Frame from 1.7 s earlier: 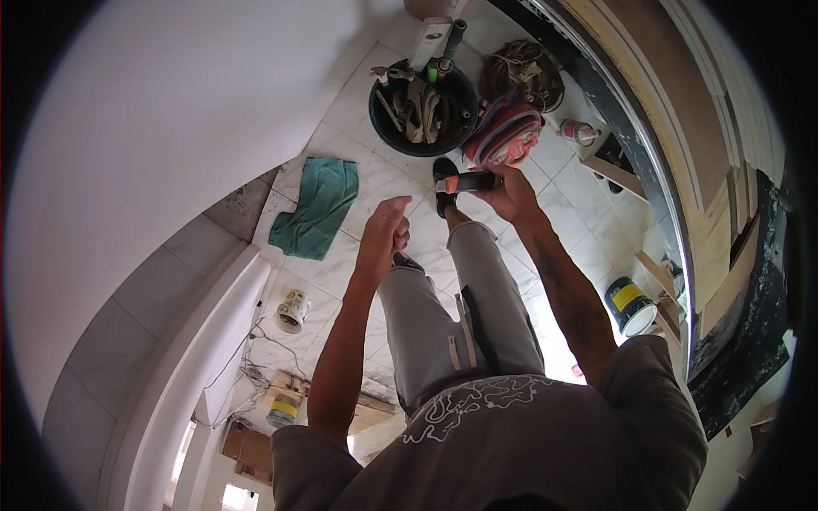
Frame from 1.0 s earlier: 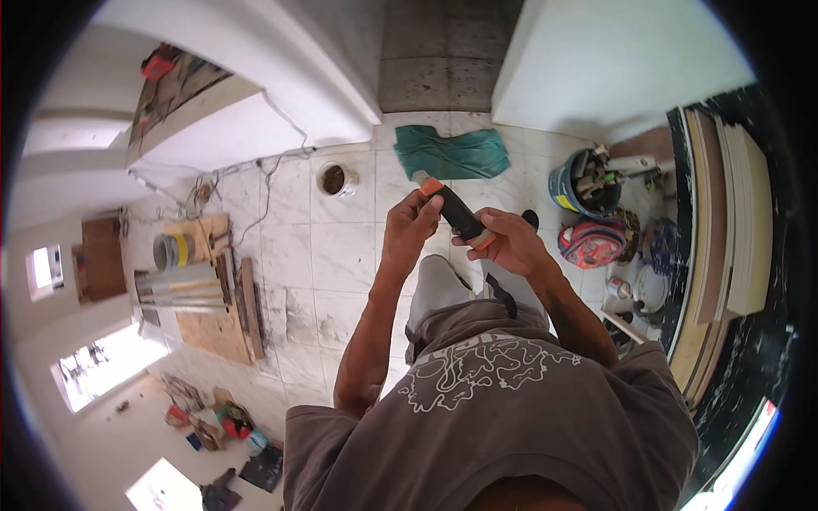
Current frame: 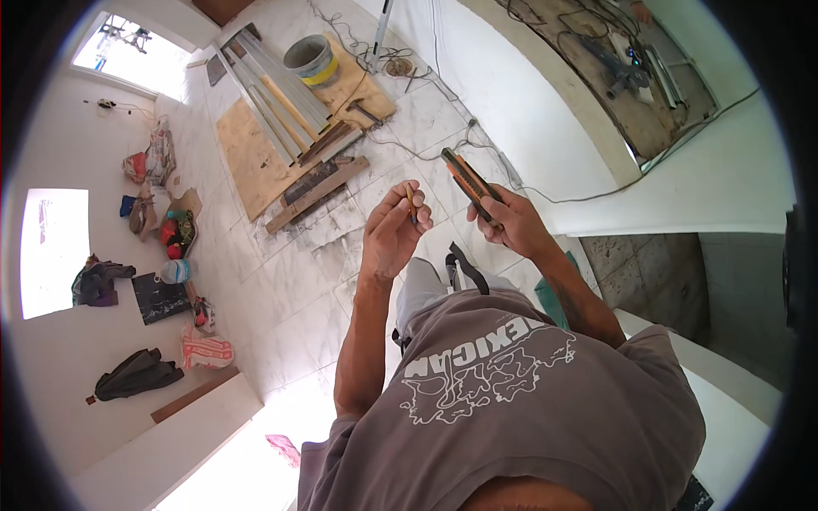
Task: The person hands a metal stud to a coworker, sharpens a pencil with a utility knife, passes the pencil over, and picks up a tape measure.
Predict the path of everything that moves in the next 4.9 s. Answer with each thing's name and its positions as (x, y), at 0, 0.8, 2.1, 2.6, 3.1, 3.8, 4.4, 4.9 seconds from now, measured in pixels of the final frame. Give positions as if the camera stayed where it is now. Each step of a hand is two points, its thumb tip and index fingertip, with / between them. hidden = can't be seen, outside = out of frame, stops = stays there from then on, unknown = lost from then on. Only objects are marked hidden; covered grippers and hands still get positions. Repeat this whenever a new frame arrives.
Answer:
black and orange utility knife: (473, 187) (392, 51) outside outside outside outside outside outside
short yellow pencil: (412, 204) hidden hidden hidden hidden outside outside outside
left hand: (407, 200)/(418, 185) (381, 43)/(393, 56) outside outside outside outside outside outside
right hand: (489, 196)/(474, 200) (397, 59)/(391, 63) outside outside outside outside outside outside

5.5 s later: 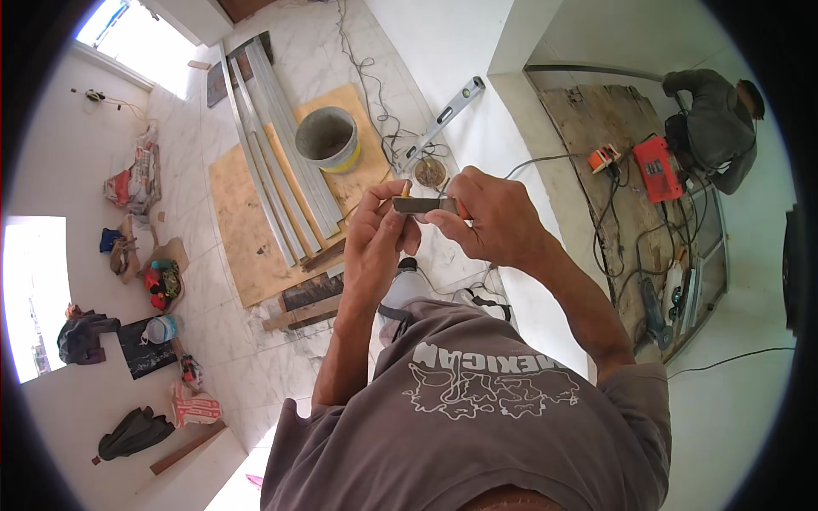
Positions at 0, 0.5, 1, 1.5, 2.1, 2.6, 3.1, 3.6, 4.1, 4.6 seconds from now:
black and orange utility knife: (441, 204) (434, 215) (479, 161) (430, 221) (446, 214) (462, 171) (442, 220) (474, 173) (459, 225) (466, 225)
short yellow pencil: (405, 193) (423, 208) (421, 226) (418, 213) (415, 221) (427, 229) (432, 211) (438, 221) (448, 217) (457, 217)
left hand: (399, 204)/(404, 185) (414, 220)/(423, 207) (411, 233)/(422, 221) (407, 224)/(423, 209) (409, 226)/(421, 212) (414, 233)/(427, 221) (420, 222)/(434, 212) (427, 226)/(442, 225) (437, 231)/(449, 229) (443, 230)/(454, 230)
right hand: (431, 220)/(469, 208) (431, 231)/(466, 210) (470, 172)/(500, 171) (427, 235)/(450, 219) (445, 224)/(467, 218) (462, 181)/(484, 176) (441, 231)/(466, 217) (473, 183)/(496, 182) (456, 239)/(484, 231) (465, 237)/(487, 224)

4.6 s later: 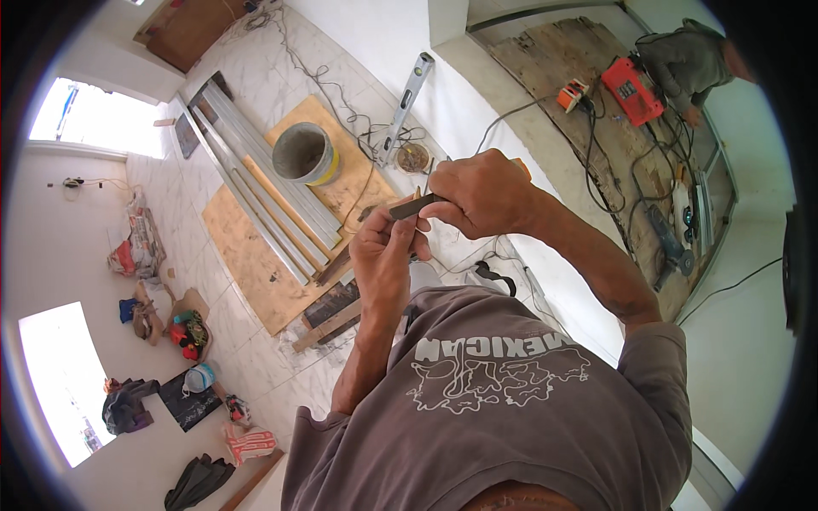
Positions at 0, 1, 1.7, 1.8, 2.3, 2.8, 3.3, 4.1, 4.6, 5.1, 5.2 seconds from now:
black and orange utility knife: (428, 202) (420, 206) (436, 197) (435, 196) (454, 167) (440, 202) (467, 179) (478, 186) (481, 193) (491, 190) (486, 194)
short yellow pencil: (417, 197) (408, 200) (421, 190) (421, 191) (429, 202) (432, 194) (425, 197) (461, 194) (473, 185) (469, 199) (477, 187)
left hand: (405, 213)/(418, 210) (398, 214)/(411, 210) (406, 206)/(422, 206) (409, 207)/(423, 206) (418, 216)/(429, 208) (423, 209)/(434, 211) (414, 207)/(427, 202) (457, 201)/(464, 194) (466, 200)/(473, 198) stops
right hand: (427, 214)/(451, 194) (419, 219)/(448, 205) (440, 204)/(465, 197) (434, 209)/(461, 201) (454, 177)/(477, 171) (441, 217)/(469, 208) (468, 191)/(490, 187) (482, 195)/(502, 184) (482, 204)/(505, 202) (494, 201)/(513, 203) (488, 207)/(508, 207)

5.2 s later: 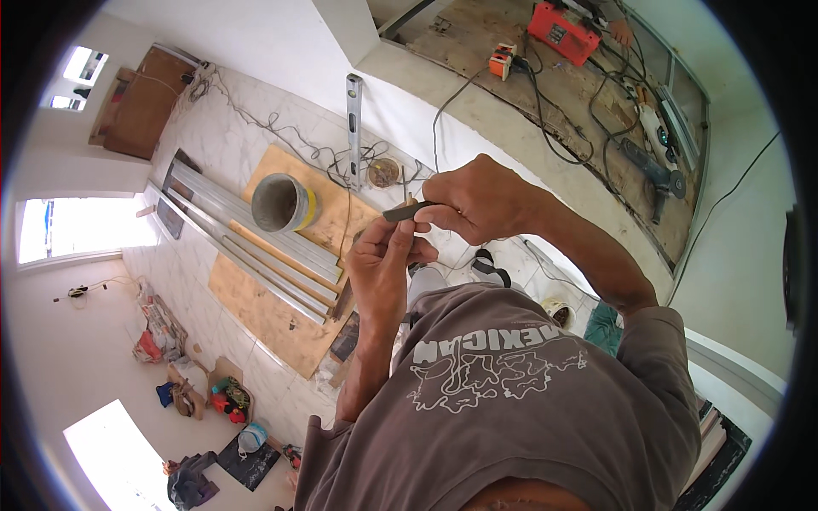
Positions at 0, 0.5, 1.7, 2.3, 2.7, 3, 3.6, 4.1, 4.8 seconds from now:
black and orange utility knife: (422, 207) (451, 158) (427, 212) (518, 175) (569, 182) (615, 169) (643, 180) (666, 164) (658, 139)
short yellow pencil: (410, 203) (406, 219) (415, 209) (487, 190) (560, 175) (589, 189) (643, 175) (658, 157) (647, 130)
left hand: (405, 222)/(415, 215) (400, 230)/(408, 217) (410, 229)/(419, 216) (482, 200)/(484, 189) (558, 190)/(558, 189) (589, 194)/(587, 189) (640, 179)/(636, 186) (659, 153)/(657, 165) (648, 124)/(649, 138)
right hand: (425, 220)/(451, 210) (449, 178)/(471, 169) (433, 223)/(456, 215) (525, 184)/(538, 176) (577, 195)/(580, 195) (616, 185)/(617, 188) (650, 187)/(643, 192) (670, 168)/(665, 182) (661, 142)/(658, 158)

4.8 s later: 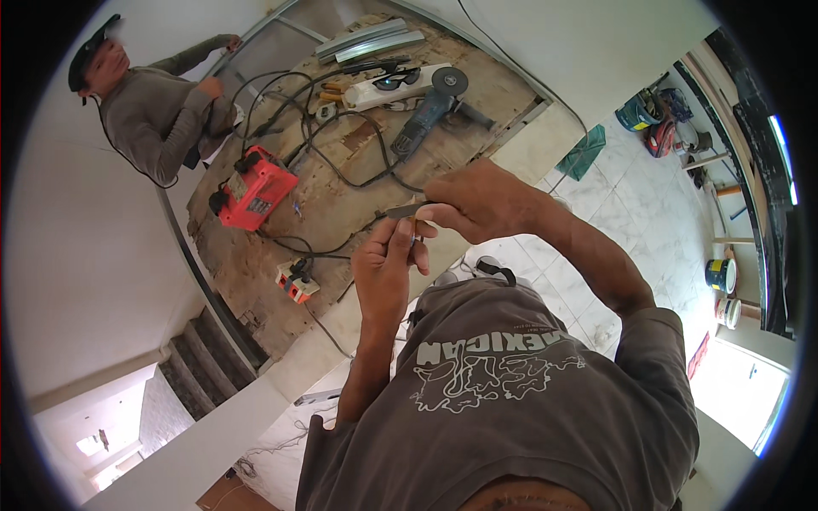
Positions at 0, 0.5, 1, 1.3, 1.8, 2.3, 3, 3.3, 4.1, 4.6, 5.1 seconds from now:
black and orange utility knife: (423, 207) (445, 167) (409, 206) (419, 194) (432, 168) (440, 156) (406, 176) (393, 183) (415, 153) (388, 180) (384, 177)
short yellow pencil: (410, 221) (407, 222) (396, 221) (394, 212) (391, 201) (389, 196) (384, 199) (384, 205) (378, 194) (380, 205) (382, 173)
left hand: (403, 222)/(420, 215) (395, 230)/(411, 218) (387, 223)/(403, 214) (386, 219)/(402, 208) (384, 214)/(396, 200) (382, 205)/(393, 189) (372, 198)/(389, 188) (371, 197)/(389, 190) (365, 198)/(374, 194) (367, 196)/(380, 173) (375, 191)/(380, 170)
right hand: (432, 213)/(448, 207) (439, 189)/(459, 181) (416, 207)/(432, 200) (426, 196)/(441, 188) (433, 179)/(454, 174) (437, 171)/(455, 165) (410, 180)/(431, 176) (397, 189)/(418, 183) (414, 161)/(434, 160) (393, 189)/(403, 178) (391, 184)/(385, 174)

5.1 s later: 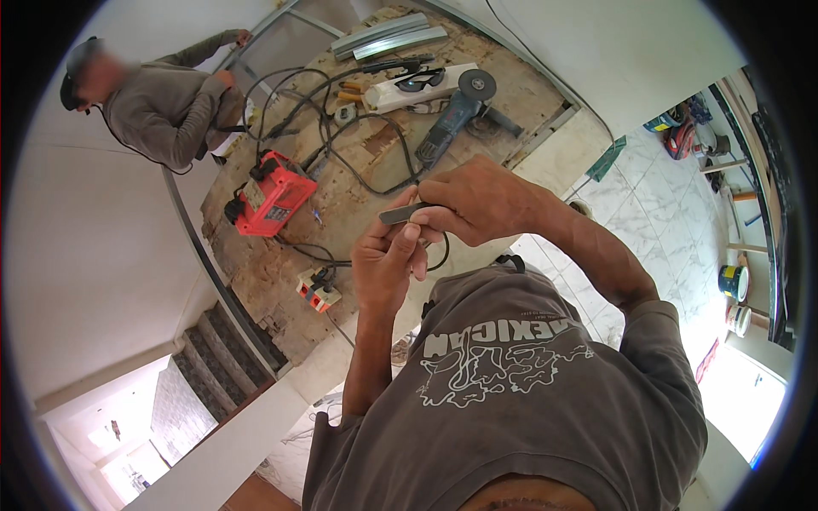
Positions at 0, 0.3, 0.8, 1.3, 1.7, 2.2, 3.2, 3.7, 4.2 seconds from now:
black and orange utility knife: (418, 208) (417, 209) (411, 207) (405, 206) (398, 202) (389, 204) (382, 197) (382, 193) (379, 205)
short yellow pencil: (415, 201) (414, 200) hidden hidden hidden (378, 220) (374, 214) (374, 210) (376, 218)
left hand: (409, 223)/(412, 195) (406, 221)/(414, 199) (400, 222)/(402, 192) (390, 218)/(396, 194) (384, 218)/(389, 195) (372, 222)/(374, 190) (367, 213)/(373, 187) stops
right hand: (426, 218)/(419, 202) (424, 217)/(412, 203) (420, 218)/(430, 202) (410, 216)/(407, 194) (402, 215)/(401, 192) (392, 214)/(412, 204) (384, 210)/(384, 191) (382, 205)/(393, 189) (385, 213)/(399, 213)

